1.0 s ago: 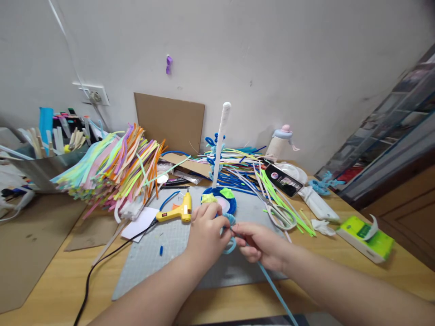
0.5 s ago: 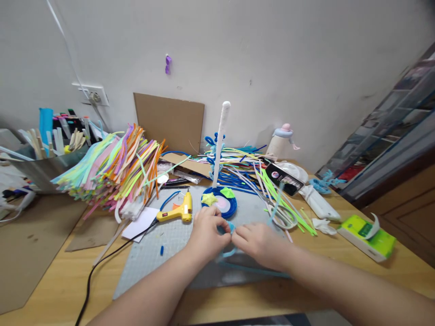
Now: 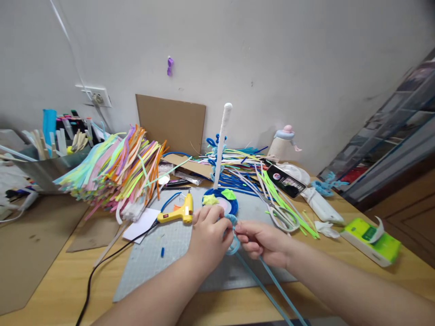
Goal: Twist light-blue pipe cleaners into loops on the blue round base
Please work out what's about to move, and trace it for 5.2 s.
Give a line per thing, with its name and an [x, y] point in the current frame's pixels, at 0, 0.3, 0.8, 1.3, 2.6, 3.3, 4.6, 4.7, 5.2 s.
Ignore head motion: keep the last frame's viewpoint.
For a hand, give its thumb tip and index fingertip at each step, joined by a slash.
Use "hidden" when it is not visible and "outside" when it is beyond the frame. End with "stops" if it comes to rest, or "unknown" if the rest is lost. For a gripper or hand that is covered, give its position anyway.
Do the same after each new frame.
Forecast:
light-blue looped pipe cleaner piece: [232, 233] [231, 236] [233, 230] [233, 222] [218, 212] [222, 211] [224, 216] stops
straight light-blue pipe cleaner: [281, 292] [267, 292] [283, 288] [282, 289] [257, 283] hidden [283, 240] [283, 240] hidden
left hand: [230, 226]/[231, 229] [228, 231]/[230, 233] [231, 225]/[231, 230] [232, 225]/[234, 227] [218, 212]/[218, 212] [223, 212]/[219, 205] [230, 214]/[231, 213] [231, 214]/[231, 212] [233, 218]/[235, 220]
right hand: [236, 229]/[243, 235] [238, 238]/[241, 243] [237, 227]/[244, 232] [239, 229]/[247, 231] [248, 253]/[240, 251] [234, 217]/[232, 204] [233, 215]/[233, 217] [233, 215]/[234, 215] [234, 212]/[234, 213]

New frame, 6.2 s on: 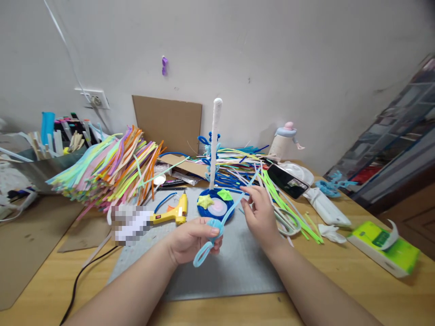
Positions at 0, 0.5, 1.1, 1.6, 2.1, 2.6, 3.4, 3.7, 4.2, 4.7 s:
left hand: [219, 232]/[216, 236] [218, 224]/[219, 226] [220, 227]/[221, 231] [220, 231]/[223, 233] [222, 229]/[223, 232] [222, 227]/[227, 227] [222, 227]/[225, 225] [222, 225]/[225, 221] [223, 227]/[226, 223] [224, 230]/[226, 227]
right hand: [245, 199]/[241, 188] [245, 196]/[241, 205] [238, 202]/[237, 208] [236, 202]/[235, 209] [236, 203]/[235, 208] [229, 210]/[227, 219] [225, 215]/[230, 220] [228, 213]/[230, 216] [231, 207]/[232, 210] [224, 218]/[226, 221]

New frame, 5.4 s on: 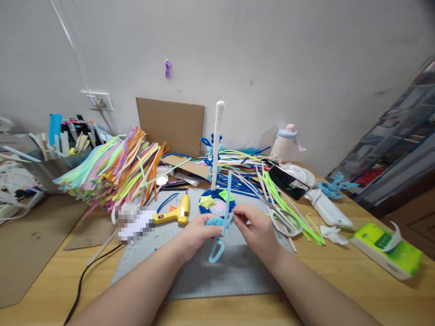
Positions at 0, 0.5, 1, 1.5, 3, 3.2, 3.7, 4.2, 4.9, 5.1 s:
left hand: [226, 231]/[227, 229] [226, 229]/[227, 228] [226, 227]/[225, 228] [227, 228]/[225, 229] [228, 228]/[226, 228] [227, 228]/[225, 227] [225, 222]/[223, 223] [224, 219]/[223, 216] [224, 220]/[222, 219] [226, 222]/[224, 224]
right hand: [235, 217]/[232, 215] [227, 213]/[232, 216] [227, 217]/[230, 217] [229, 218]/[228, 219] [230, 220]/[227, 220] [228, 219]/[227, 220] [227, 219]/[227, 215] [224, 222]/[227, 227] [227, 221]/[228, 225] [230, 216]/[231, 220]

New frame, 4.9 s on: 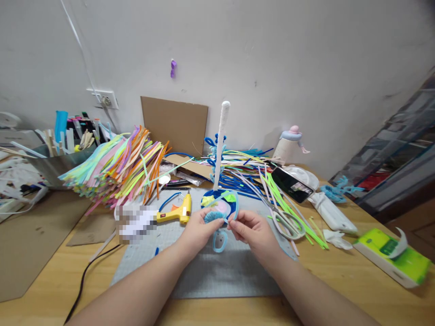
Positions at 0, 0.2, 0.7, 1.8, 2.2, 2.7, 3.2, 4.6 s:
light-blue looped pipe cleaner piece: [217, 219] [218, 221] [220, 225] [221, 220] [221, 221] [220, 221] [221, 225] [204, 219]
left hand: [227, 220]/[224, 220] [229, 223]/[226, 224] [231, 230]/[228, 231] [230, 224]/[223, 227] [232, 226]/[227, 229] [231, 226]/[227, 229] [230, 230]/[229, 230] [206, 204]/[211, 206]
right hand: [231, 221]/[231, 226] [234, 217]/[234, 221] [239, 211]/[240, 215] [229, 217]/[235, 225] [232, 217]/[237, 226] [230, 217]/[234, 226] [232, 227]/[234, 231] [240, 207]/[237, 215]

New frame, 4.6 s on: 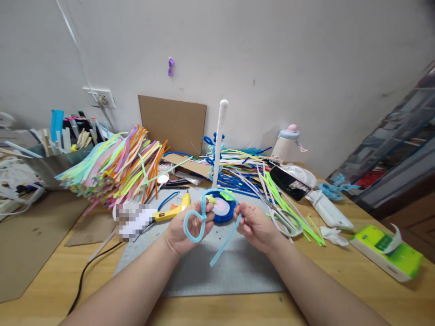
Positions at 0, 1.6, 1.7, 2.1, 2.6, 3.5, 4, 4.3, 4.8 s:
light-blue looped pipe cleaner piece: [203, 217] [223, 220] [222, 220] [222, 217] [222, 220] [214, 213] [210, 209] stops
left hand: [204, 203]/[209, 205] [224, 219]/[226, 218] unknown
right hand: [238, 205]/[236, 214] [230, 213]/[230, 214] [229, 216]/[228, 218] [233, 209]/[231, 214] [224, 217]/[224, 223] [229, 232]/[224, 234] [228, 246]/[221, 251] [233, 255]/[224, 258] [226, 256]/[217, 259]

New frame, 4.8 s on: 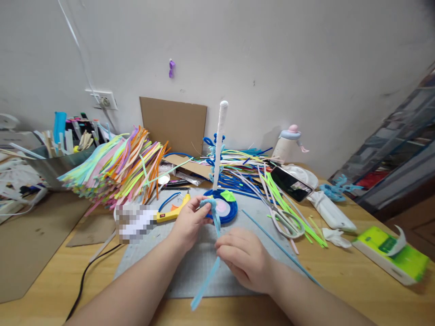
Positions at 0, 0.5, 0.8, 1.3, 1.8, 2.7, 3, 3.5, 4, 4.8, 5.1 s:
light-blue looped pipe cleaner piece: [212, 207] [224, 221] [223, 225] [223, 223] [224, 224] [221, 220] [221, 220] [218, 218] [210, 216] [219, 218] [214, 212]
left hand: [213, 204]/[209, 199] [220, 222]/[227, 221] [223, 223]/[229, 224] [223, 224]/[226, 223] [224, 225]/[227, 224] [224, 218]/[218, 217] [225, 217]/[218, 218] [221, 213]/[216, 214] [212, 209]/[207, 214] [222, 213]/[218, 213] [220, 212]/[221, 216]
right hand: [227, 257]/[217, 261] [237, 233]/[233, 226] [234, 229]/[229, 223] [233, 230]/[229, 224] [235, 228]/[231, 224] [223, 224]/[224, 225] [223, 224]/[222, 223] [229, 214]/[224, 218] [219, 236]/[210, 238] [236, 207]/[230, 212] [229, 222]/[222, 221]

